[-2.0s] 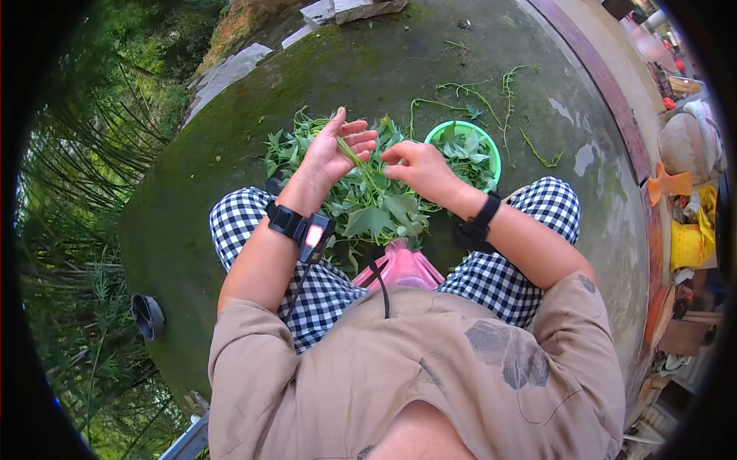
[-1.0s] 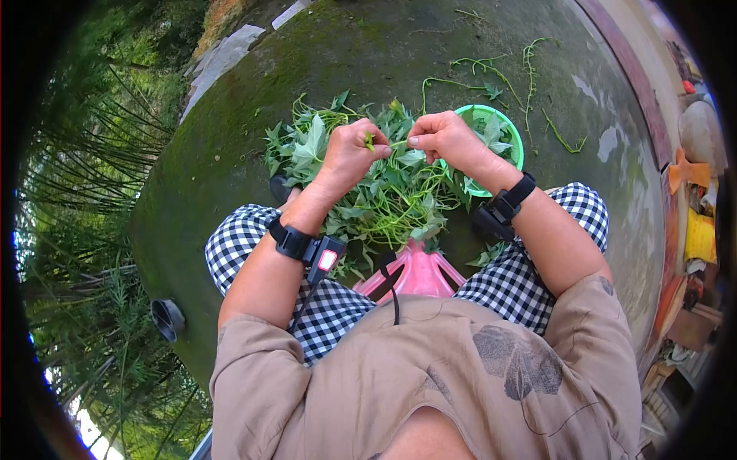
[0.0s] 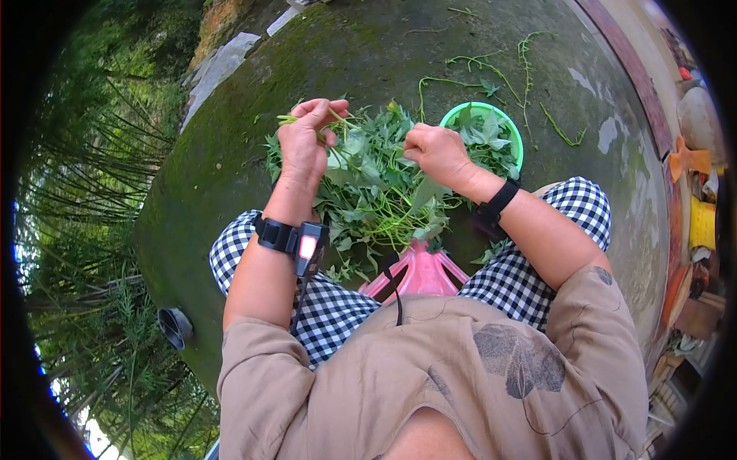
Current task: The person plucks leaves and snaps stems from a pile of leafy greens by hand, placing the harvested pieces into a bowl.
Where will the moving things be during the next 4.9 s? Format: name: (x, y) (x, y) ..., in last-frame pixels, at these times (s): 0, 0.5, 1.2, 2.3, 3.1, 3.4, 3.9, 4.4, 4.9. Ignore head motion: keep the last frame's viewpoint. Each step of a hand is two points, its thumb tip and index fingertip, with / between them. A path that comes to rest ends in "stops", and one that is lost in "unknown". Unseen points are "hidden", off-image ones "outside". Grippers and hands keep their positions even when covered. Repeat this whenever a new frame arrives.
bunch of green leaf stalks: (302, 121) (373, 142) (365, 142) (299, 113) (353, 119) (347, 107) (295, 110) (370, 131) (356, 125)
green stalk with leaf: (412, 163) (412, 152) (413, 145) (453, 153) hidden hidden hidden hidden hidden
green stalk with leaf: hidden hidden hidden hidden hidden (370, 118) (391, 112) (395, 136) (384, 142)
left hand: (323, 100)/(326, 101) (403, 150)/(404, 145) (389, 151)/(386, 154) (321, 112)/(303, 88) (338, 77)/(362, 79) (348, 91)/(372, 95) (324, 113)/(319, 108) (385, 147)/(382, 147) (379, 132)/(378, 133)
right hand: (408, 153)/(412, 151) (418, 153)/(421, 149) (430, 131)/(431, 129) (457, 151)/(467, 152) (375, 148)/(383, 144) (375, 129)/(378, 135) (419, 117)/(417, 112) (405, 134)/(404, 127) (390, 143)/(395, 139)

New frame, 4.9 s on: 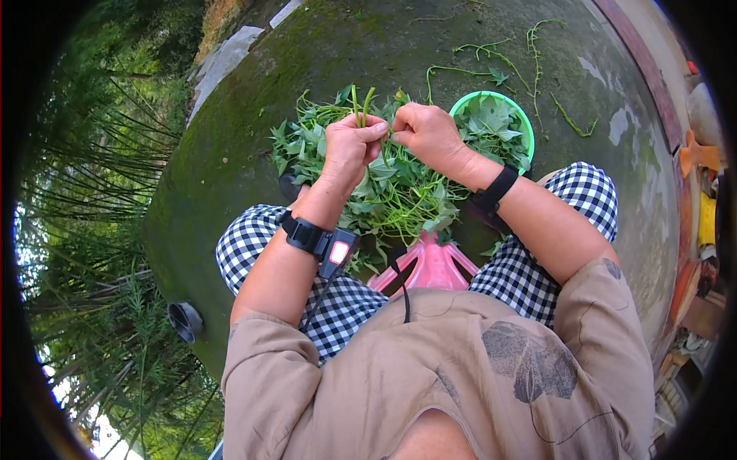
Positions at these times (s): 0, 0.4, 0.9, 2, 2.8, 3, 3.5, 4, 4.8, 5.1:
bunch of green leaf stalks: (360, 117) (323, 107) (376, 127) (358, 123) (357, 120) (352, 111) (357, 107) (365, 109) (365, 112) (311, 106)
green stalk with leaf: (389, 133) (388, 142) (414, 143) (476, 109) hidden hidden hidden hidden hidden hidden
green stalk with leaf: hidden hidden hidden hidden (390, 114) (388, 103) (386, 116) (388, 122) (412, 111) (482, 103)
left hand: (384, 123)/(383, 125) (344, 105)/(345, 104) (390, 138)/(395, 132) (372, 133)/(373, 139) (359, 101)/(368, 100) (368, 107)/(375, 107) (375, 116)/(379, 117) (381, 121)/(381, 124) (377, 128)/(379, 131) (328, 117)/(328, 113)
right hand: (396, 135)/(401, 130) (405, 151)/(409, 145) (426, 149)/(427, 143) (488, 90)/(486, 89) (388, 113)/(394, 116) (393, 95)/(395, 94) (396, 115)/(398, 113) (395, 121)/(398, 118) (417, 96)/(415, 95) (486, 84)/(487, 79)

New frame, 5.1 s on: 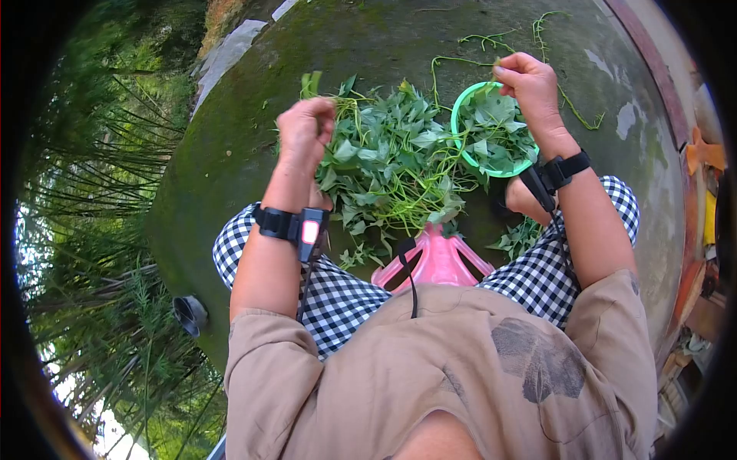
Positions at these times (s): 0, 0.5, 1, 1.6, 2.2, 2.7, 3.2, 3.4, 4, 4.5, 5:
bunch of green leaf stalks: (310, 94) (217, 147) (285, 106) (325, 78) (271, 112) (361, 114) (371, 112) (357, 99) (284, 87) (402, 112) (392, 115)
green stalk with leaf: (491, 90) (485, 108) hidden hidden hidden hidden hidden hidden hidden hidden hidden
green stalk with leaf: hidden hidden hidden (364, 89) (412, 83) (406, 108) (398, 115) (391, 118) (433, 127) (425, 129) (429, 124)
left hand: (328, 105)/(327, 101) (218, 147)/(206, 144) (273, 72)/(314, 68) (312, 45)/(358, 42) (285, 120)/(279, 112) (380, 129)/(381, 129) (391, 121)/(392, 126) (380, 101)/(385, 106) (313, 81)/(315, 67) (421, 126)/(419, 129) (408, 128)/(405, 132)
right hand: (495, 70)/(495, 65) (490, 102)/(500, 97) (403, 96)/(405, 95) (388, 90)/(388, 90) (446, 95)/(444, 92) (435, 89)/(431, 88) (416, 113)/(416, 111) (399, 121)/(407, 116) (437, 127)/(442, 124) (429, 134)/(435, 128) (445, 101)/(446, 100)

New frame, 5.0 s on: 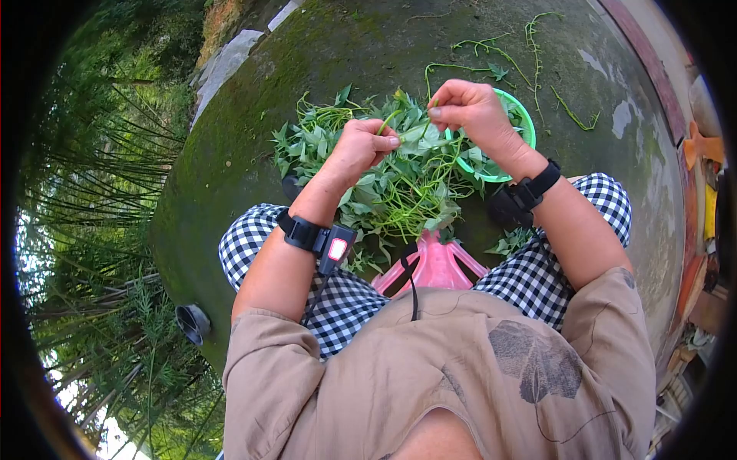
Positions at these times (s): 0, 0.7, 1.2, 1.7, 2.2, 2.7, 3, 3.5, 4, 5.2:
bunch of green leaf stalks: (383, 127) (370, 122) (257, 110) (339, 119) hidden hidden hidden hidden hidden hidden
green stalk with leaf: (419, 135) (401, 149) (481, 121) hidden hidden hidden hidden hidden hidden hidden
green stalk with leaf: hidden hidden hidden hidden (384, 152) (403, 157) (401, 139) (380, 133) (421, 151) (404, 103)
left hand: (399, 139)/(397, 143) (386, 124)/(390, 127) (259, 107)/(261, 108) (314, 85)/(346, 82) (290, 156)/(292, 139) (390, 170)/(394, 161) (390, 143)/(391, 144) (351, 98)/(360, 99) (329, 115)/(336, 97) (344, 134)/(344, 135)
right hand: (433, 112)/(435, 111) (410, 153)/(413, 154) (490, 126)/(493, 123) (362, 135)/(360, 139) (403, 145)/(407, 142) (418, 148)/(418, 146) (416, 140)/(418, 137) (398, 151)/(401, 144) (425, 153)/(428, 148) (432, 70)/(430, 74)

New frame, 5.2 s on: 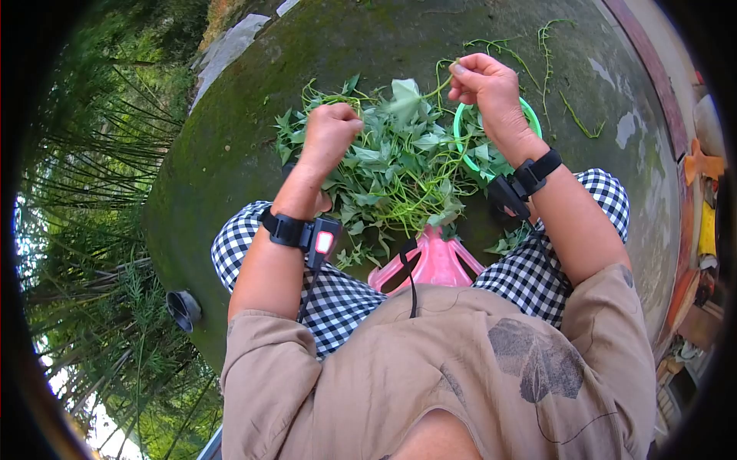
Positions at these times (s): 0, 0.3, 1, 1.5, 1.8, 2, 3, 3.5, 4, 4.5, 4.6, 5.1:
green stalk with leaf: (424, 97) (454, 131) (427, 132) (417, 121) (439, 139) (434, 140) (415, 164) (420, 155) (454, 147) (472, 171) hidden hidden
left hand: (357, 123)/(357, 124) (290, 149)/(271, 142) (425, 139)/(418, 137) (396, 91)/(397, 96) (392, 113)/(396, 98) (427, 141)/(429, 135) (420, 142)/(421, 149) (403, 115)/(413, 118) (370, 96)/(380, 97) (229, 159)/(218, 155) (233, 164)/(217, 144) (296, 152)/(284, 134)
right hand: (454, 67)/(452, 71) (466, 91)/(467, 96) (443, 114)/(442, 108) (435, 129)/(437, 126) (448, 136)/(452, 131) (440, 140)/(442, 136) (478, 107)/(478, 108) (419, 147)/(413, 151) (451, 139)/(450, 137) (473, 168)/(471, 162) (443, 193)/(431, 188) (400, 203)/(387, 183)

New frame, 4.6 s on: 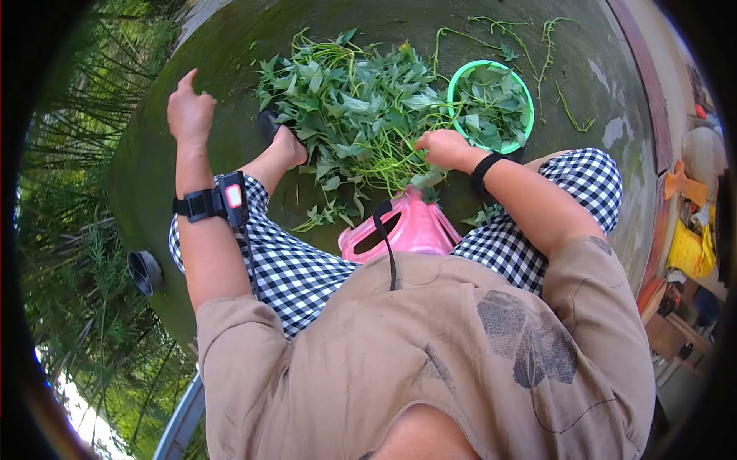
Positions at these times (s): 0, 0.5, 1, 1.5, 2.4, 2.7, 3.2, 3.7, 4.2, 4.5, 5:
branching leafy vine: hidden hidden (352, 103) outside outside outside outside (448, 43) (445, 43) (457, 50) (448, 46)
left hand: (208, 95)/(194, 73) (282, 83)/(271, 66) (318, 76)/(308, 65) (366, 56)/(386, 77) outside outside outside (423, 47)/(420, 45) outside outside (412, 62)/(415, 69)
right hand: (433, 153)/(420, 147) (386, 157)/(373, 135) (358, 95)/(355, 94) outside outside outside (460, 6)/(461, 13) (465, 49)/(469, 47) (465, 52)/(470, 51) (483, 58)/(485, 66) (476, 50)/(478, 57)

